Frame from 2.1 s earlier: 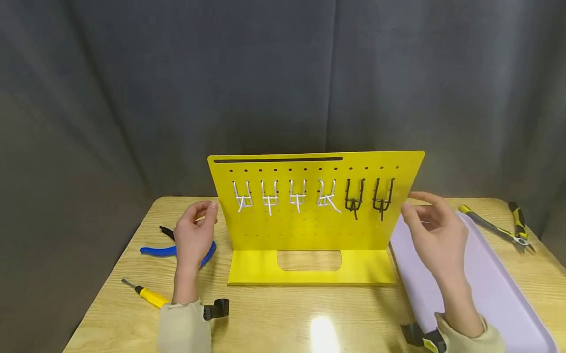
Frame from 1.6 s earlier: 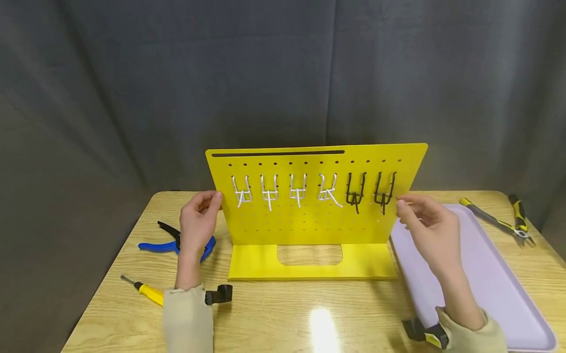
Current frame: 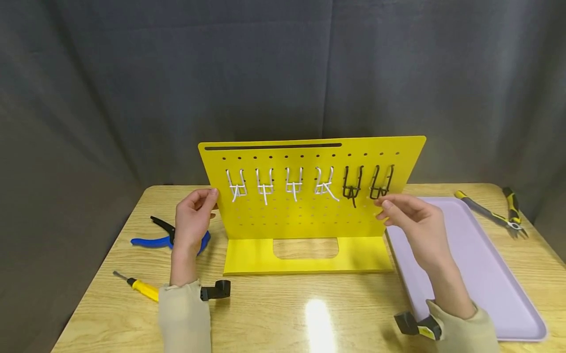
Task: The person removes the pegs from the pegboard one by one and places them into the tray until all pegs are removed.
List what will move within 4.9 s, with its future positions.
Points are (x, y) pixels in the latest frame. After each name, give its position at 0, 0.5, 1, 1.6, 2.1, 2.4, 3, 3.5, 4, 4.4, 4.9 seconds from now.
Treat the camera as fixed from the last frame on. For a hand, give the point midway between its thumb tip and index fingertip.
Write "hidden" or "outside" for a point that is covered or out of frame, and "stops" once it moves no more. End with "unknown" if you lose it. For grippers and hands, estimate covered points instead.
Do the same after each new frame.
black wire peg hook: (380, 185) (375, 189) (390, 193) (422, 211) (404, 214) (401, 221) stops
right hand: (376, 202) (381, 204) (400, 203) (431, 213) (409, 206) (403, 207) (404, 204) (411, 195) (404, 200) (371, 207) (352, 203)

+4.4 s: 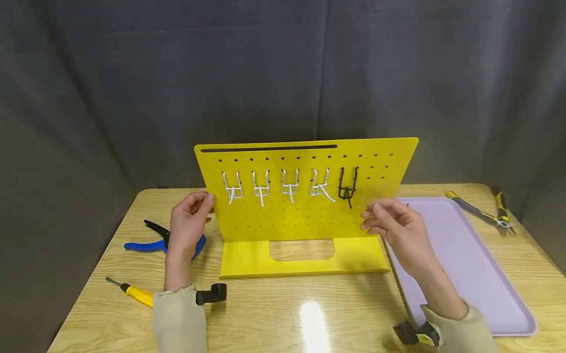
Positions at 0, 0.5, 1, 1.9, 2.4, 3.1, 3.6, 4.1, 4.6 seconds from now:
black wire peg hook: (347, 186) (347, 186) (347, 185) (350, 186) (372, 183) (420, 183) (433, 188) (434, 203) (425, 219)
right hand: (367, 207) (348, 204) (342, 204) (352, 203) (373, 200) (424, 196) (438, 192) (435, 197) (425, 206)

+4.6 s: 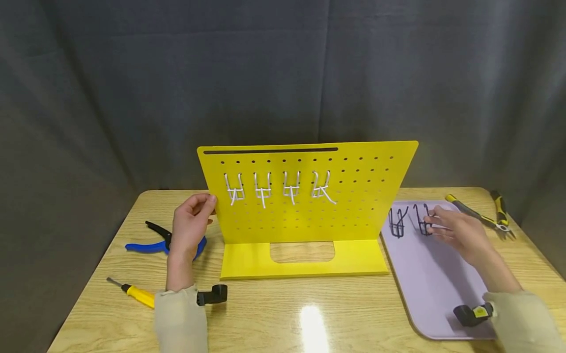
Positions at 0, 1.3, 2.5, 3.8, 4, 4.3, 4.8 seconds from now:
white wire peg hook: (321, 187) (321, 187) (321, 187) (321, 188) (321, 189) (325, 194) (344, 209)
right hand: (425, 209) (424, 202) (343, 195) (324, 202) (325, 203) (330, 205) (350, 215)

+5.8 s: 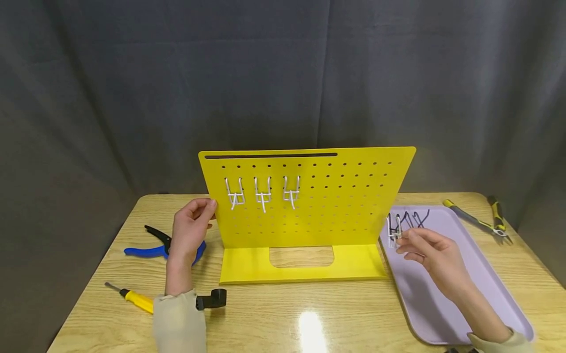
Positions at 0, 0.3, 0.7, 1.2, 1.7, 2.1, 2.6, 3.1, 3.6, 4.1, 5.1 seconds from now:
white wire peg hook: (394, 230) (407, 243) (410, 258) (404, 258) stops
white wire peg hook: (292, 192) (292, 192) (292, 192) (292, 192) (292, 192) (292, 192) (292, 192) (292, 192) (291, 191) (291, 191) (314, 211)
right hand: (399, 231) (409, 235) (413, 244) (405, 243) (404, 239) (398, 225) (359, 207) (306, 210) (290, 207) (290, 206) (315, 226)

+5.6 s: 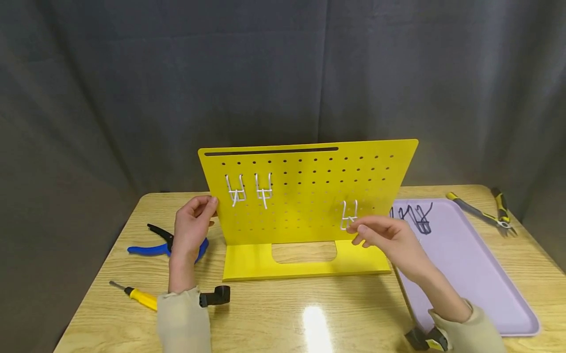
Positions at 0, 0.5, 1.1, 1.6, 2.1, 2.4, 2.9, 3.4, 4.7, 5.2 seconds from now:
white wire peg hook: (349, 217) (385, 220) (427, 222) (432, 244) (425, 249) stops
right hand: (352, 225) (387, 224) (427, 224) (430, 237) (427, 238) (425, 236) (423, 234) (422, 218) (283, 219) (266, 209)

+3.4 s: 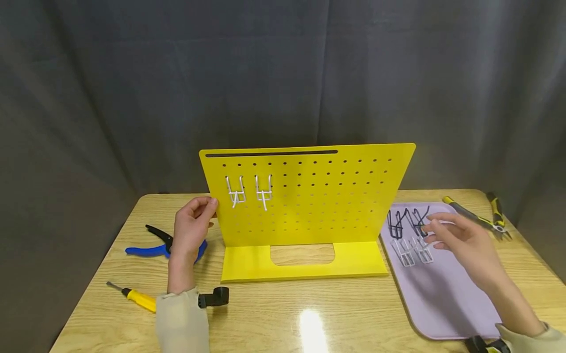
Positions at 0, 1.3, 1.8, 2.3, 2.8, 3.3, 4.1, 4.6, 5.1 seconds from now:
white wire peg hook: (264, 191) (264, 191) (264, 191) (264, 191) (262, 195) (263, 200) (288, 208) (301, 230) (329, 242)
right hand: (419, 220) (283, 221) (266, 210) (264, 207) (262, 213) (265, 216) (289, 221) (306, 231) (333, 241)

